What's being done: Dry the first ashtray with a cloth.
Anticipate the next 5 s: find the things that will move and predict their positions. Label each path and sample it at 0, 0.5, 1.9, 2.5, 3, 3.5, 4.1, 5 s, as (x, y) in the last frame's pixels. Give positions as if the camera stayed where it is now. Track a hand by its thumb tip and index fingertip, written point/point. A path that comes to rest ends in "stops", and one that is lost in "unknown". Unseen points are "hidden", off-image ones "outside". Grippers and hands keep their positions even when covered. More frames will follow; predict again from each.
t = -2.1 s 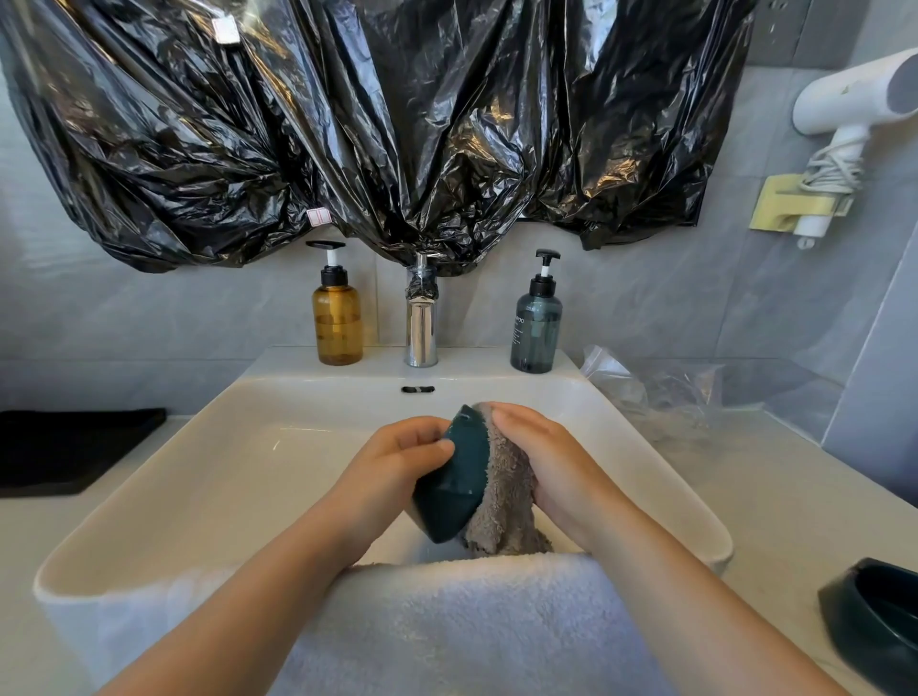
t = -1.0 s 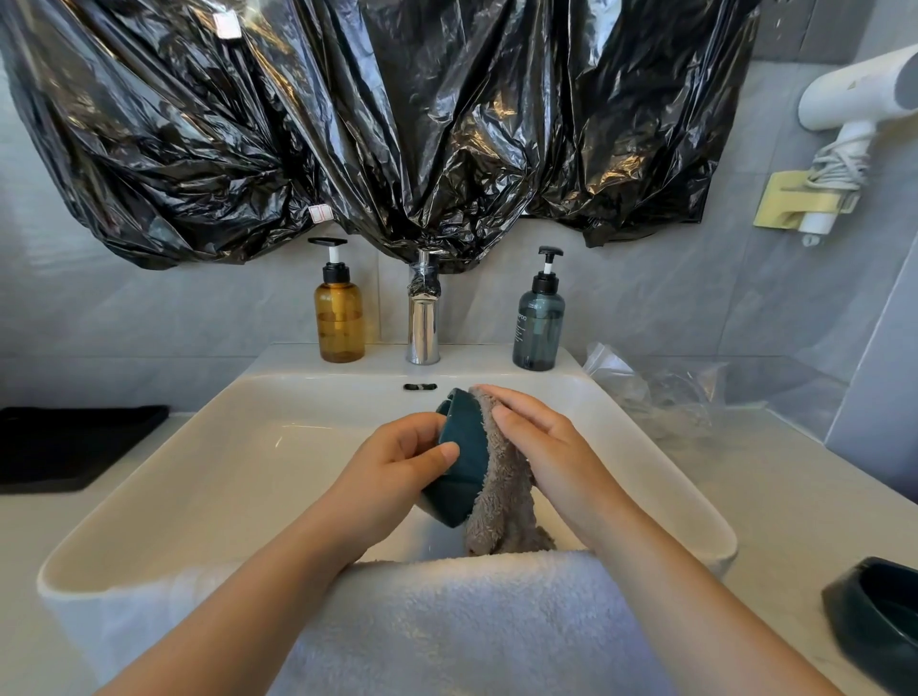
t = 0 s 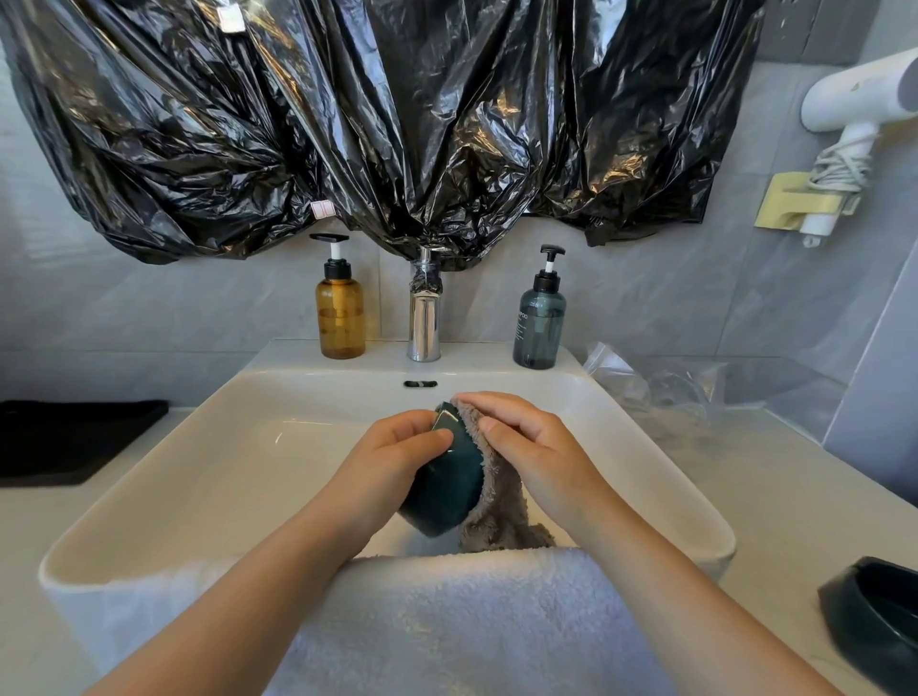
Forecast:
dark teal ceramic ashtray: (445, 474) (449, 485) (445, 484) (450, 466) (453, 476) (457, 461) (436, 448) (442, 464)
left hand: (449, 435)/(465, 447) (466, 435)/(473, 446) (449, 448)/(471, 457) (458, 423)/(463, 443) (452, 432)/(470, 447) (443, 423)/(466, 435) (414, 408)/(436, 415) (424, 404)/(445, 414)
right hand: (481, 415)/(452, 392) (486, 409)/(456, 402) (471, 414)/(457, 404) (498, 400)/(470, 389) (495, 403)/(458, 408) (504, 402)/(470, 404) (531, 408)/(519, 403) (493, 399)/(479, 391)

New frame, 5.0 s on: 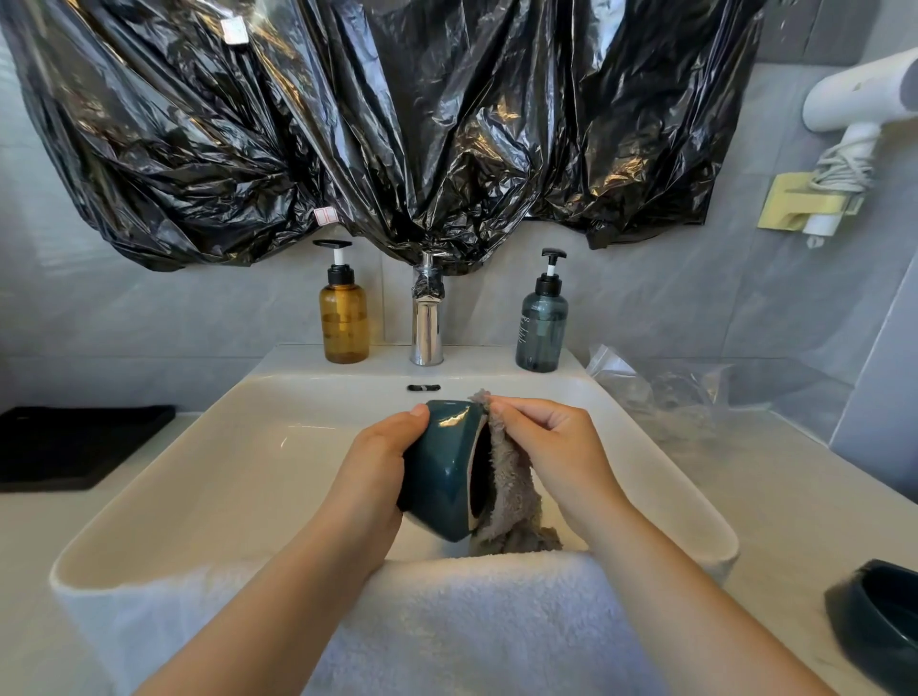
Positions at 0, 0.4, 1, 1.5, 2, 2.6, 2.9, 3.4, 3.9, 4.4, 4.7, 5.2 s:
dark teal ceramic ashtray: (445, 468) (436, 447) (426, 452) (415, 432) (434, 439) (424, 440) (420, 445) (426, 450) (416, 441) (408, 447) (402, 442) (412, 441)
gray-brown cloth: (511, 488) (505, 505) (469, 491) (454, 526) (507, 489) (494, 490) (483, 483) (476, 489) (451, 528) (454, 500) (448, 517) (475, 516)
left hand: (426, 409)/(447, 418) (401, 395)/(426, 395) (407, 397)/(439, 402) (375, 395)/(401, 391) (387, 391)/(422, 389) (377, 396)/(404, 392) (389, 394)/(417, 397) (396, 399)/(430, 403) (376, 396)/(394, 397) (383, 397)/(411, 402) (374, 396)/(405, 398) (374, 399)/(393, 396)
right hand: (495, 403)/(480, 395) (493, 441)/(481, 447) (453, 393)/(449, 389) (449, 461)/(448, 467) (534, 420)/(528, 418) (512, 429)/(503, 407) (470, 405)/(478, 370) (471, 407)/(467, 388) (463, 468)/(440, 442) (459, 416)/(443, 384) (443, 449)/(425, 392) (477, 451)/(454, 442)

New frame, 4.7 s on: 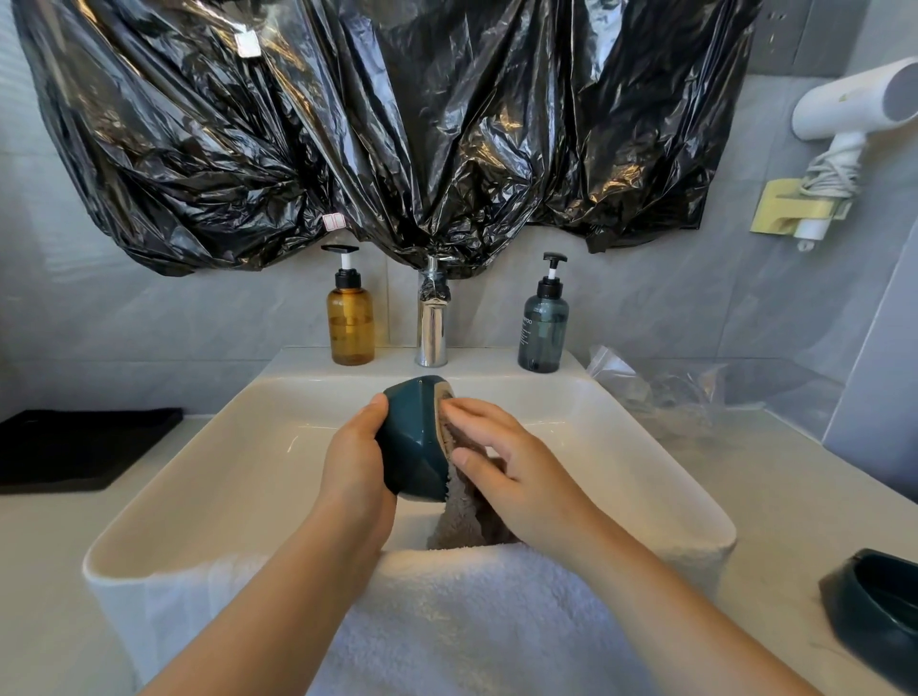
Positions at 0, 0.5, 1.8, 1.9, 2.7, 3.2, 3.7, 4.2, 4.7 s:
dark teal ceramic ashtray: (415, 439) (423, 438) (454, 462) (484, 514) outside outside outside outside outside
gray-brown cloth: (465, 505) (487, 507) (697, 537) (820, 635) outside stops
left hand: (388, 395)/(416, 397) (387, 397)/(404, 395) (412, 393)/(440, 420) (459, 416)/(479, 452) outside outside outside outside outside
right hand: (454, 444)/(437, 390) (485, 447)/(463, 439) (649, 447)/(666, 452) (717, 487)/(751, 515) outside (830, 684)/outside outside (159, 686)/(224, 686) (61, 459)/(114, 466)

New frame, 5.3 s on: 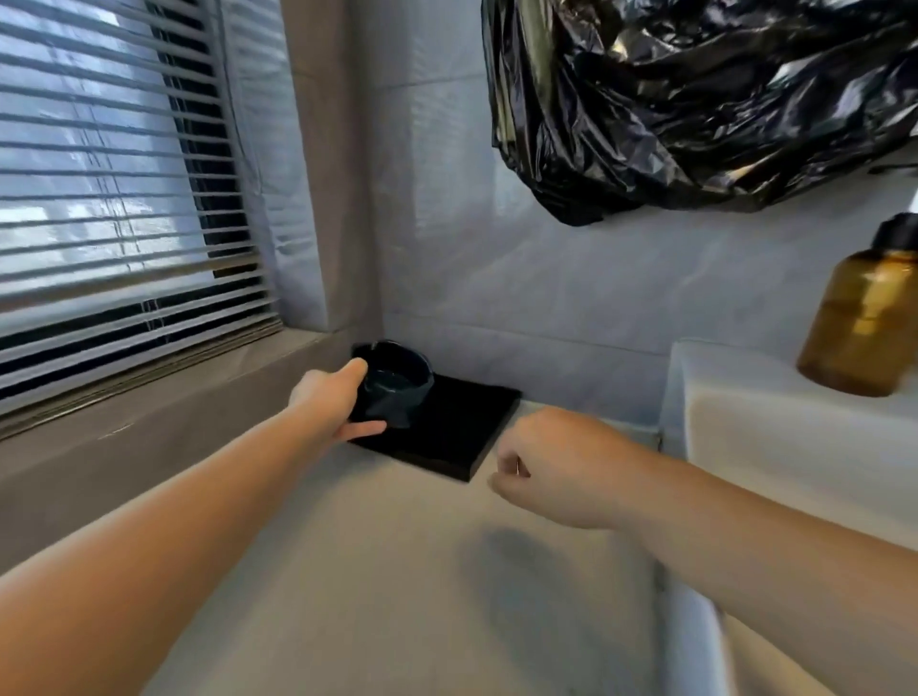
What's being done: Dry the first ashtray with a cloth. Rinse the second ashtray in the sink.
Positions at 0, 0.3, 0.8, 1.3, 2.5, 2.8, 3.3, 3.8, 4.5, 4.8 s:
dark teal ceramic ashtray: (392, 383) (395, 393) (394, 391) (388, 378) (374, 379) stops
left hand: (367, 365)/(358, 384) (377, 374)/(370, 388) (369, 387)/(355, 391) (400, 410)/(396, 392) (771, 667)/(737, 533) unknown
right hand: (491, 466)/(511, 478) (498, 463)/(513, 476) (504, 465)/(521, 479) (506, 467)/(523, 480) outside unknown

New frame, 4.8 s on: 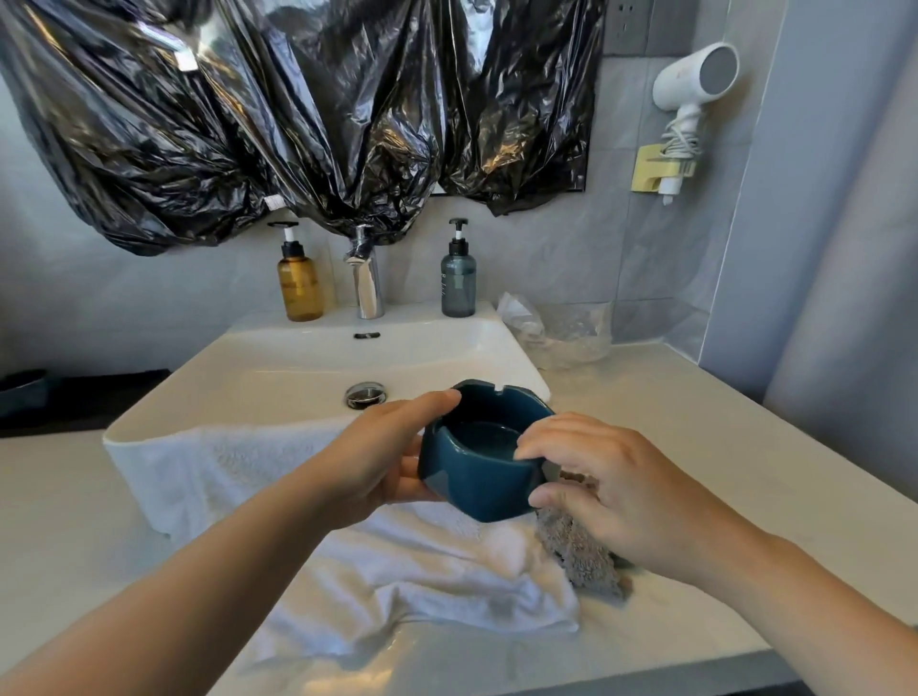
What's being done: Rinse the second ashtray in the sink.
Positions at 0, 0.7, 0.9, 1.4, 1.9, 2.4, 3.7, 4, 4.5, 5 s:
dark teal ceramic ashtray: (485, 449) (339, 335) (343, 317) (352, 320) (341, 313) (329, 318) (363, 351) (360, 340) (389, 295) (380, 307)
chrome faucet lever: (363, 230) (363, 230) (363, 230) (360, 228) (357, 212) stops
left hand: (457, 393)/(474, 420) (321, 317)/(319, 328) (327, 300)/(325, 309) (336, 305)/(336, 306) (324, 296)/(323, 298) (320, 291)/(318, 297) (314, 299)/(323, 319) (317, 302)/(326, 323) (315, 302)/(327, 324) (323, 303)/(331, 322)
right hand: (531, 496)/(508, 473) (405, 317)/(409, 308) (390, 280)/(393, 274) (359, 238)/(367, 230) (363, 207)/(363, 214) (377, 293)/(380, 296) (388, 322)/(384, 341) (387, 314)/(379, 332) (391, 288)/(410, 259) (398, 286)/(398, 289)

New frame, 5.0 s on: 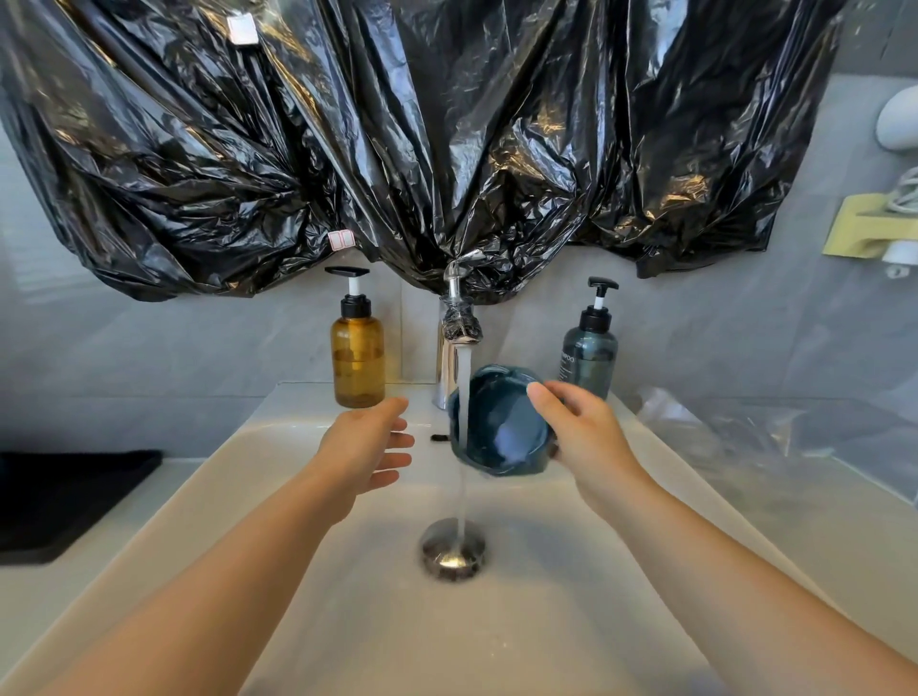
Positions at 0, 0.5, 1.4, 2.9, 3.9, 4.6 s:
dark teal ceramic ashtray: (502, 420) (450, 435) (458, 427) (459, 435) (435, 456) (440, 445)
left hand: (402, 398)/(408, 424) (423, 405)/(418, 408) (455, 417)/(435, 426) (445, 407)/(428, 426) (425, 394)/(410, 412) (421, 407)/(410, 422)
right hand: (527, 382)/(521, 385) (493, 421)/(469, 436) (492, 449)/(472, 453) (491, 440)/(474, 445) (478, 426)/(470, 443) (477, 458)/(469, 480)

